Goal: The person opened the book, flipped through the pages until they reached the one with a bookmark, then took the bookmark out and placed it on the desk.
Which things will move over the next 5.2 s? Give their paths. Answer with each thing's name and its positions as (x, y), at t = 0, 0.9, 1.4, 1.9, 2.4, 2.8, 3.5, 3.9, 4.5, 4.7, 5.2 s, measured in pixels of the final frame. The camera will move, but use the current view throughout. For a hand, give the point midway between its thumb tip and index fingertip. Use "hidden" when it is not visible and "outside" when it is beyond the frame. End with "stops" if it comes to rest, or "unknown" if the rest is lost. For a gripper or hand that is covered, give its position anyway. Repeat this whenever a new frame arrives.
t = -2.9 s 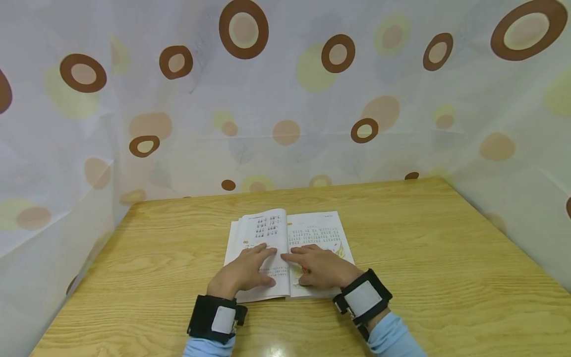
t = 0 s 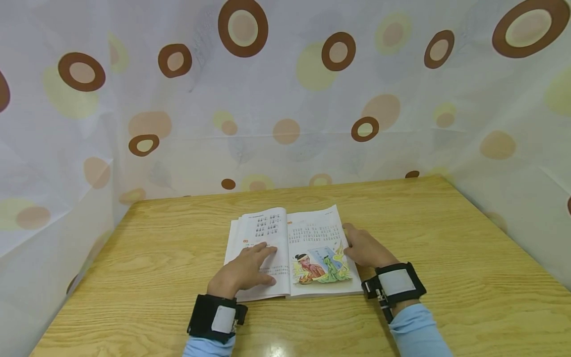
right hand: (347, 234) (316, 244) (297, 266) (295, 268) (294, 268) (294, 267) (330, 250) (338, 248) (340, 245) (345, 243) (346, 247)

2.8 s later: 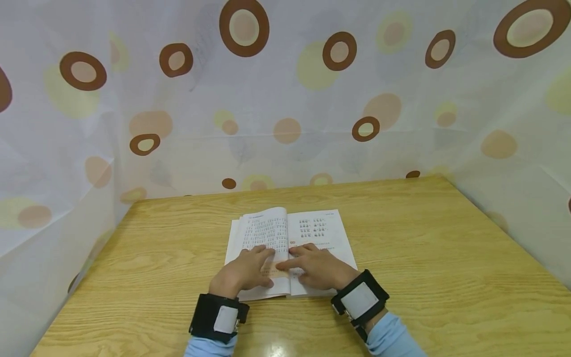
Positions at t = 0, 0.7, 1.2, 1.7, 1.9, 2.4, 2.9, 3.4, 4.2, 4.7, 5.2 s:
right hand: (295, 267) (331, 250) (339, 248) (341, 245) (346, 243) (347, 246) (346, 239) (318, 234) (292, 269) stops

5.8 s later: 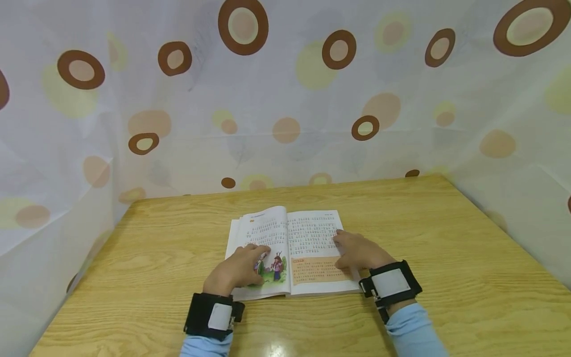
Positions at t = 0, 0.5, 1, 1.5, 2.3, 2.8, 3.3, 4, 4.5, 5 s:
right hand: (339, 250) (342, 251) (345, 248) (350, 242) (323, 230) (298, 261) (296, 264) (297, 264) (301, 263) (330, 253)

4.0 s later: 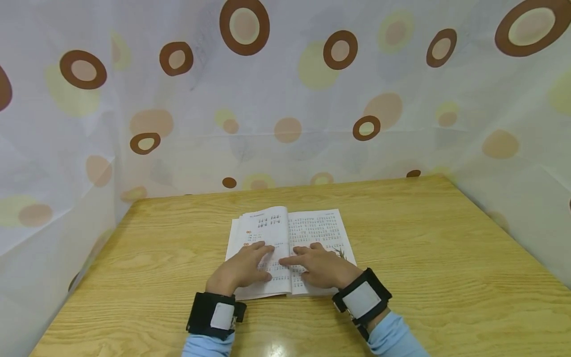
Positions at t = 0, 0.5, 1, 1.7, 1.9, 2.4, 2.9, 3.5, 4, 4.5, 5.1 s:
right hand: (297, 264) (301, 263) (330, 253) (342, 247) (345, 246) (346, 247) (348, 236) (333, 229) (297, 263) (292, 268) (293, 267)

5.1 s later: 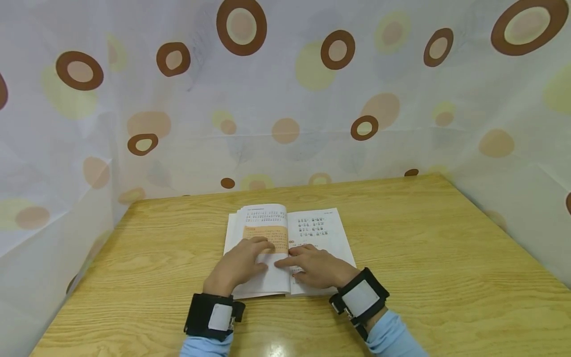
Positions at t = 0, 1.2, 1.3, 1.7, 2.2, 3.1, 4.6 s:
right hand: (292, 266) (319, 256) (329, 253) (344, 248) (344, 248) (348, 238) (322, 230)

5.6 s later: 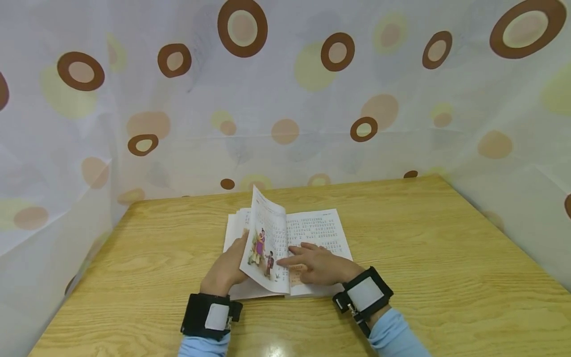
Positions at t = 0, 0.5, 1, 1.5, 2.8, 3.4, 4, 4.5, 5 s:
right hand: (296, 265) (296, 265) (296, 265) (309, 258) (346, 243) (344, 236) (324, 231) (300, 262) (299, 263)

